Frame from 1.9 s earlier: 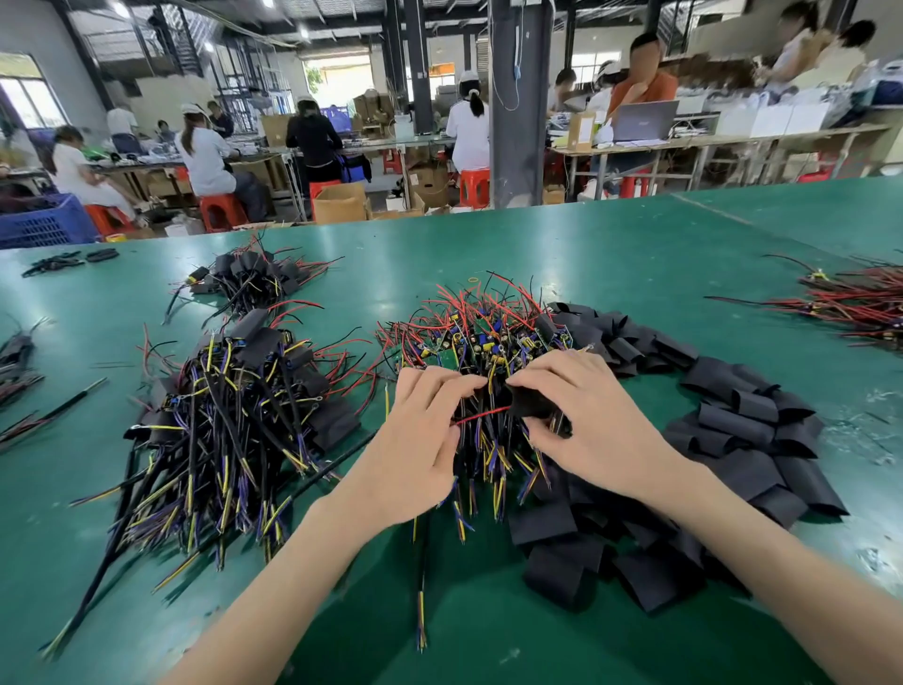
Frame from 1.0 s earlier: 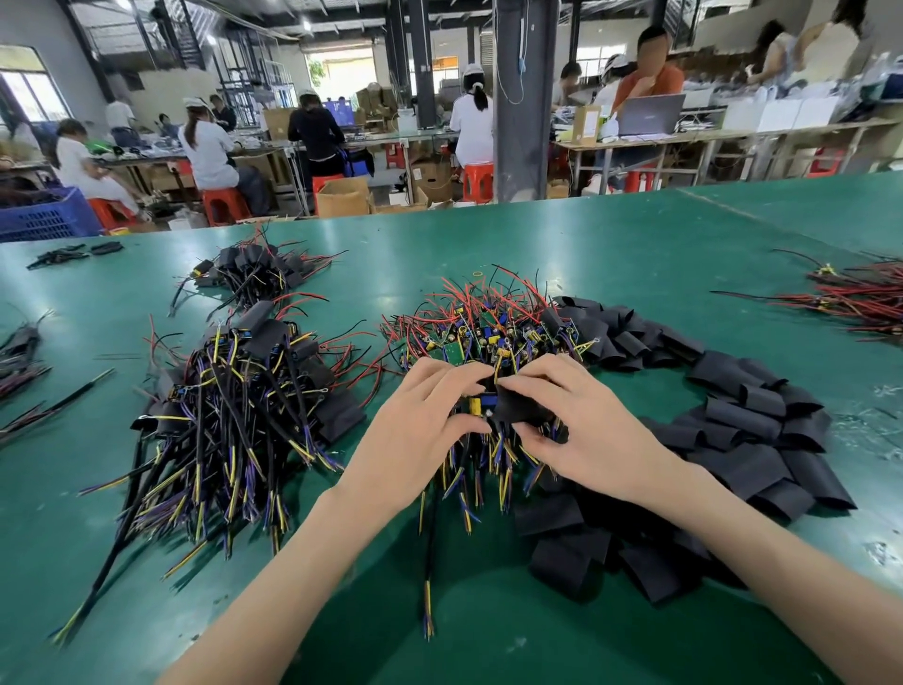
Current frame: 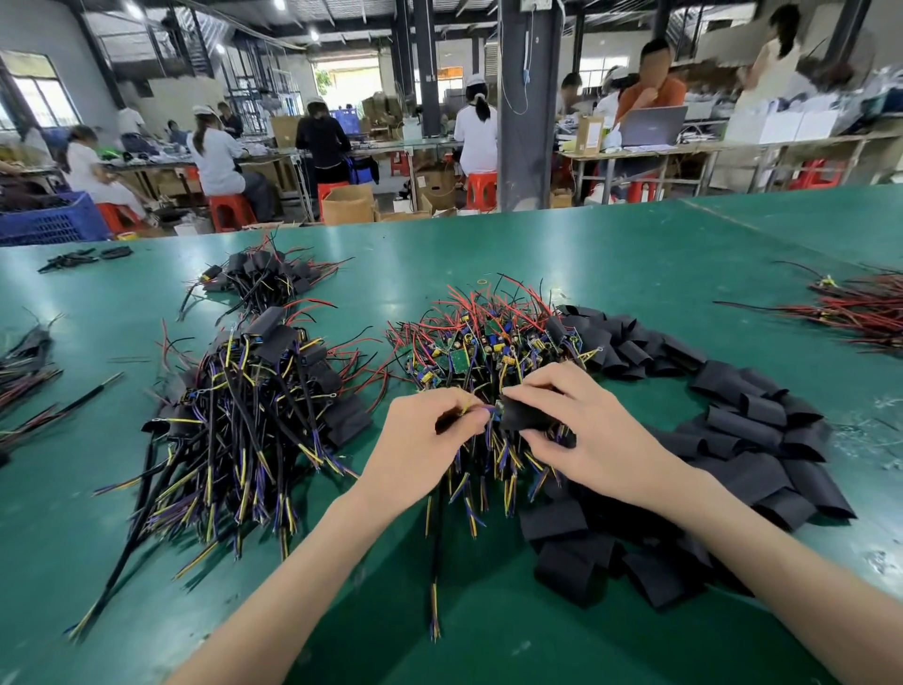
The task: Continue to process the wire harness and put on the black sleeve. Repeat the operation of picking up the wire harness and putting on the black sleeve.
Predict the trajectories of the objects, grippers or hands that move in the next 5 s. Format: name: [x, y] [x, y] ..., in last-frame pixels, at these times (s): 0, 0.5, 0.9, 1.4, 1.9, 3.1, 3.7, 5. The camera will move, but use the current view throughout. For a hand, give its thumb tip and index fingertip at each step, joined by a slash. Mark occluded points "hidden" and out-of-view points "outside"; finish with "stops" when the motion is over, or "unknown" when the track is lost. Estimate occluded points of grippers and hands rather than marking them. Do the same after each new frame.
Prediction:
black sleeve: [525, 415] [509, 418] [351, 301] [251, 317] stops
black sleeve: hidden hidden [607, 483] [610, 466] [638, 385] [596, 365] [570, 390] [577, 368]
wire harness with circuit board: [491, 414] [490, 415] [334, 307] [245, 326] hidden hidden hidden hidden
wire harness with circuit board: hidden hidden hidden hidden [441, 349] [427, 250] [424, 357] [459, 381]
left hand: [484, 409]/[486, 417] [477, 404]/[481, 408] [315, 319]/[312, 304] [251, 382]/[206, 322] [450, 343]/[445, 356] [450, 238]/[454, 252] [437, 350]/[443, 347] [463, 379]/[471, 371]
right hand: [526, 429]/[507, 390] [511, 438]/[495, 395] [588, 424]/[588, 415] [610, 499]/[581, 450] [619, 408]/[601, 384] [572, 388]/[568, 355] [548, 417]/[548, 370] [557, 394]/[561, 349]

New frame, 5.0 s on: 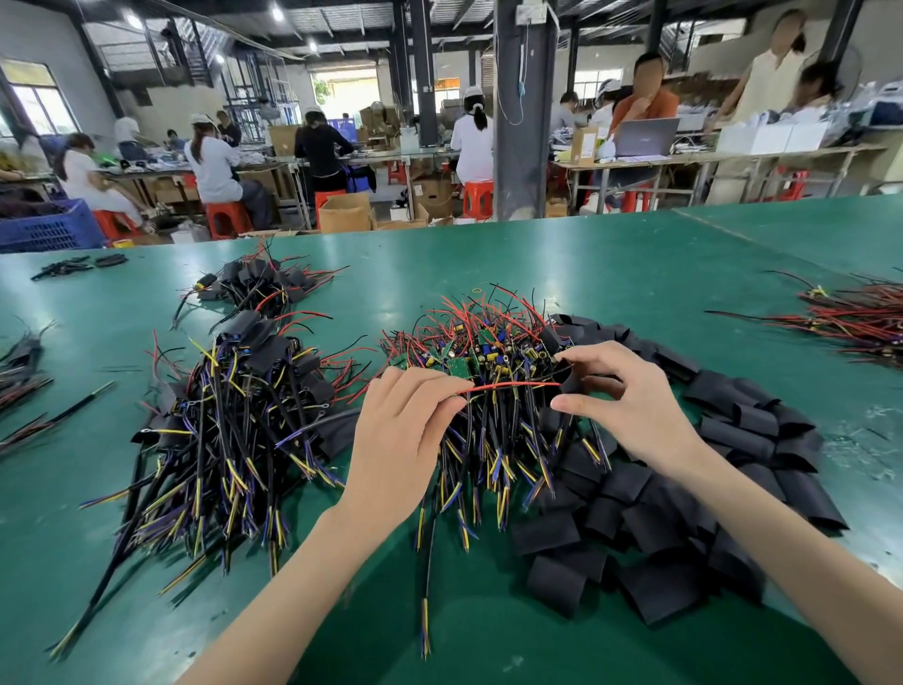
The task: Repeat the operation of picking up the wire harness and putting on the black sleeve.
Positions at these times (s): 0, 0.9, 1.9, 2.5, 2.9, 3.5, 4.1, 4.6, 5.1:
black sleeve: [570, 379] [529, 420] [525, 432] [528, 433] [532, 426] [531, 437] [525, 430] [515, 436] [327, 301]
wire harness with circuit board: [451, 391] [478, 421] [486, 428] [489, 431] [492, 431] [494, 447] [493, 434] [490, 437] [310, 314]
left hand: [455, 390]/[463, 382] [477, 424]/[493, 386] [495, 431]/[484, 400] [502, 438]/[493, 396] [489, 443]/[486, 434] [493, 458]/[486, 438] [488, 441]/[483, 430] [488, 443]/[489, 442] [290, 325]/[298, 313]
right hand: [550, 405]/[554, 359] [512, 445]/[506, 395] [506, 460]/[496, 401] [505, 456]/[500, 410] [512, 450]/[510, 405] [512, 468]/[504, 419] [507, 454]/[508, 417] [499, 462]/[502, 424] [524, 557]/[506, 512]

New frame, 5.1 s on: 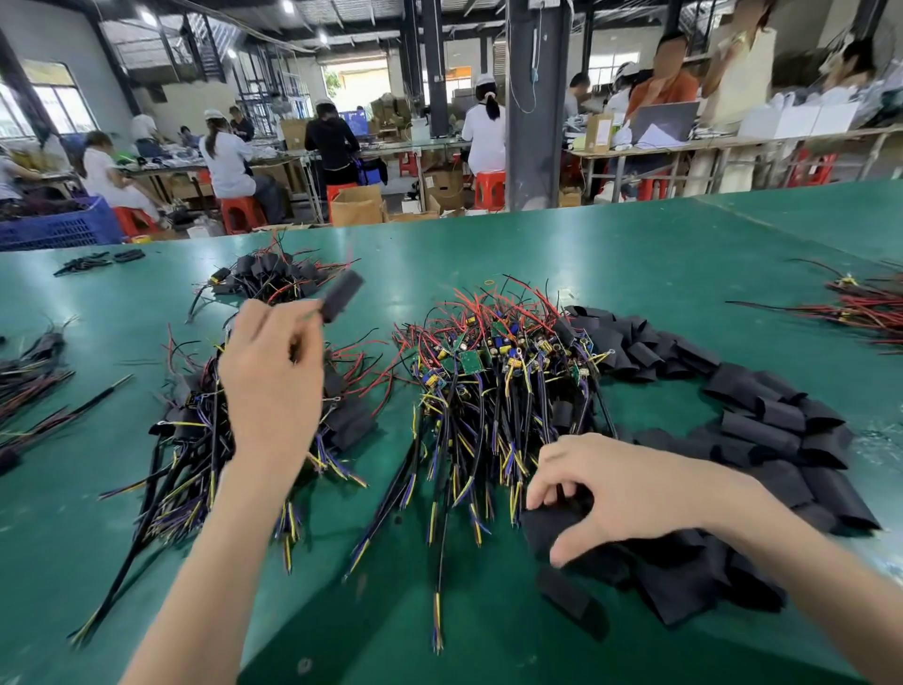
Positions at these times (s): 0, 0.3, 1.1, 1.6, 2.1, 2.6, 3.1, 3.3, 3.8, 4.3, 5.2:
black sleeve: [339, 294] [266, 330] stops
black sleeve: [550, 525] [560, 498] [604, 360] [609, 358] [606, 356] [602, 358] [603, 360] [602, 359] [601, 362] [600, 364] [583, 384]
wire harness with circuit board: [322, 306] [256, 343] hidden hidden hidden hidden hidden hidden hidden hidden hidden
wire harness with circuit board: hidden hidden hidden hidden hidden hidden hidden hidden [467, 325] [445, 227] [427, 371]
left hand: [303, 318]/[310, 305] [242, 363]/[239, 335] [419, 351]/[432, 342] [438, 335]/[429, 340] [351, 396]/[361, 395] [371, 413]/[363, 397] [366, 399]/[370, 390] [399, 349]/[395, 351] [479, 329]/[460, 317] [461, 231]/[463, 210] [441, 370]/[443, 372]
right hand: [539, 553]/[520, 506] [546, 522]/[533, 490] [584, 367]/[599, 357] [586, 367]/[601, 355] [586, 363]/[601, 353] [584, 370]/[597, 358] [581, 372]/[597, 360] [582, 371]/[597, 360] [580, 374]/[593, 359] [580, 376]/[595, 362] [567, 401]/[572, 369]

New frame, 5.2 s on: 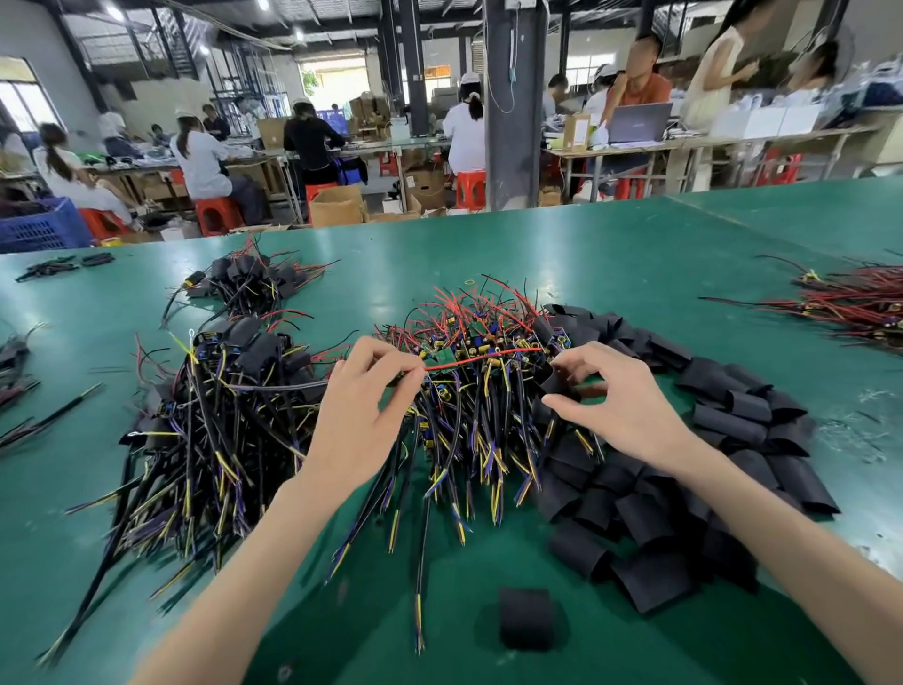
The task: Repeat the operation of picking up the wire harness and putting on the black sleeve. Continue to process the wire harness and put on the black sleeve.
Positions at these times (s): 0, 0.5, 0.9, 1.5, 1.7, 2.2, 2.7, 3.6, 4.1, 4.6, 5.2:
black sleeve: [560, 381] [558, 375] [555, 382] [544, 395] [524, 410] [521, 414] [522, 421] [515, 422] [516, 417] [494, 381] hidden
black sleeve: [526, 619] [526, 619] [526, 619] [526, 619] [526, 619] [526, 619] [526, 619] [526, 619] [526, 619] [526, 619] [519, 568]
wire harness with circuit board: [405, 373] [411, 381] [404, 376] [437, 396] [474, 408] [479, 408] [481, 416] [488, 420] [485, 417] [474, 386] hidden
left hand: [418, 372]/[421, 374] [423, 379]/[426, 381] [417, 371]/[420, 373] [455, 406]/[460, 381] [448, 429]/[490, 364] [471, 414]/[475, 391] [470, 419]/[475, 399] [472, 422]/[495, 376] [474, 423]/[484, 372] [457, 392]/[472, 373] [316, 408]/[312, 396]
right hand: [545, 399]/[549, 367] [545, 393]/[551, 359] [538, 399]/[545, 367] [531, 412]/[531, 374] [516, 426]/[513, 390] [512, 431]/[509, 398] [512, 443]/[503, 406] [507, 437]/[504, 401] [506, 428]/[503, 393] [505, 406]/[525, 381] [499, 596]/[475, 559]

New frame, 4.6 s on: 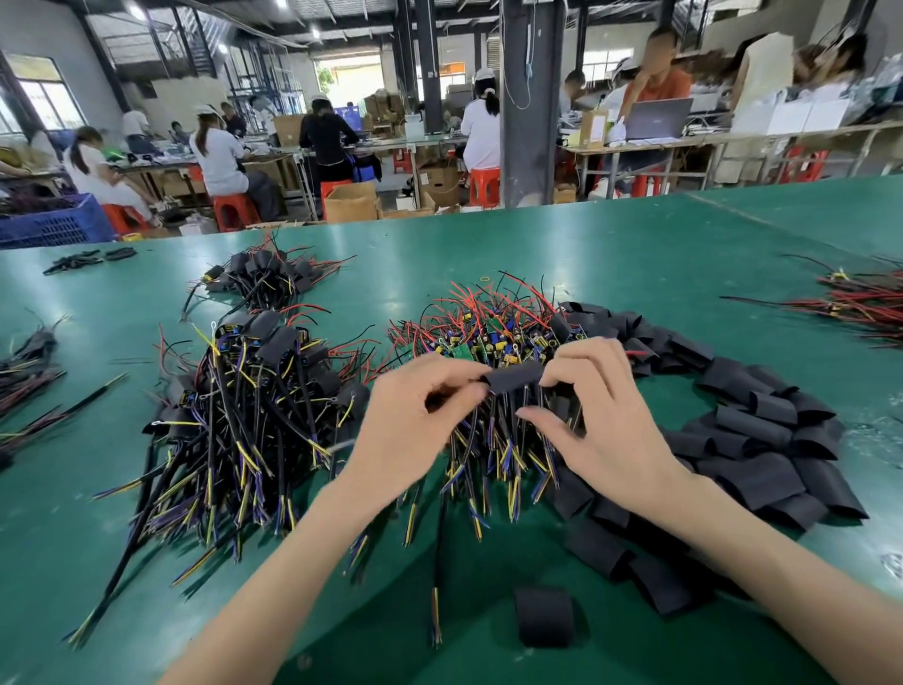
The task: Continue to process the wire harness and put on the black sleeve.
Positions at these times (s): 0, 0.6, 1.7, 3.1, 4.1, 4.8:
black sleeve: [545, 616] [537, 565] [580, 362] [564, 387] [577, 364] [526, 414]
wire harness with circuit board: hidden hidden [464, 324] [442, 378] [448, 391] [488, 422]
left hand: [476, 387]/[492, 369] [334, 401]/[330, 389] [469, 312]/[451, 301] [443, 379]/[447, 370] [449, 389]/[457, 381] [492, 427]/[496, 351]
right hand: [524, 402]/[546, 377] [517, 592]/[493, 555] [563, 382]/[566, 345] [550, 409]/[549, 371] [561, 387]/[562, 348] [524, 429]/[511, 395]

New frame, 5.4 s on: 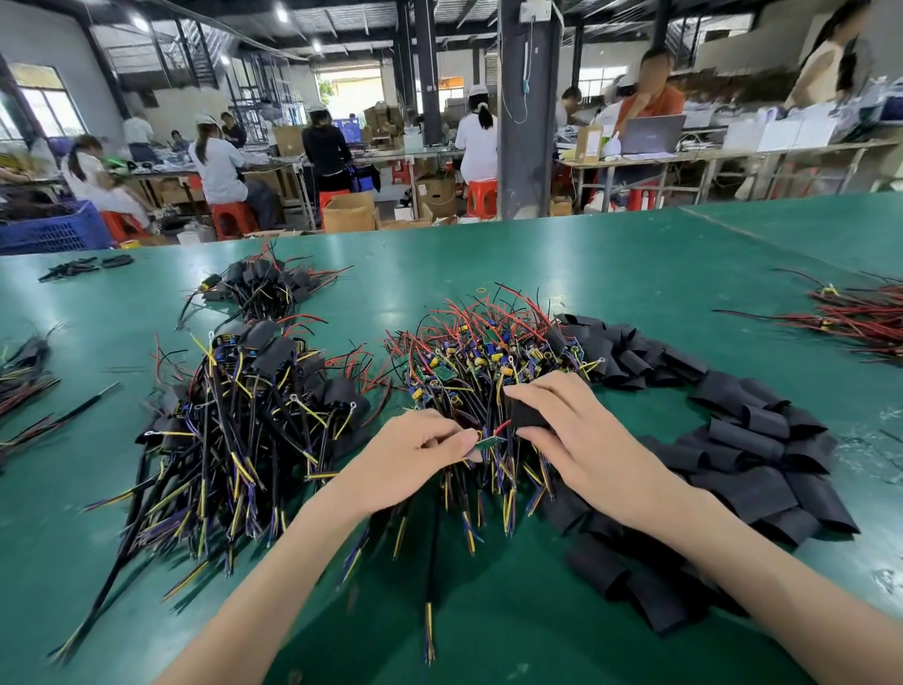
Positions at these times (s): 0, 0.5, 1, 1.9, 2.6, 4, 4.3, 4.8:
black sleeve: [528, 415] [529, 422] [531, 427] [518, 438] [461, 383] hidden hidden hidden
wire harness with circuit board: [487, 442] [489, 418] [493, 423] [493, 438] [443, 391] hidden hidden hidden
wire harness with circuit board: hidden hidden hidden hidden hidden [414, 423] [419, 415] [417, 382]
left hand: [474, 432]/[474, 462] [479, 425]/[467, 424] [479, 426]/[471, 427] [487, 443]/[476, 445] [438, 395]/[437, 398] [419, 418]/[409, 404] [421, 411]/[415, 407] [426, 378]/[415, 396]
right hand: [523, 422]/[506, 393] [516, 441]/[504, 396] [516, 444]/[504, 406] [506, 457]/[498, 421] [537, 400]/[538, 350] [680, 420]/[687, 399] [652, 404]/[639, 397] [625, 405]/[617, 395]

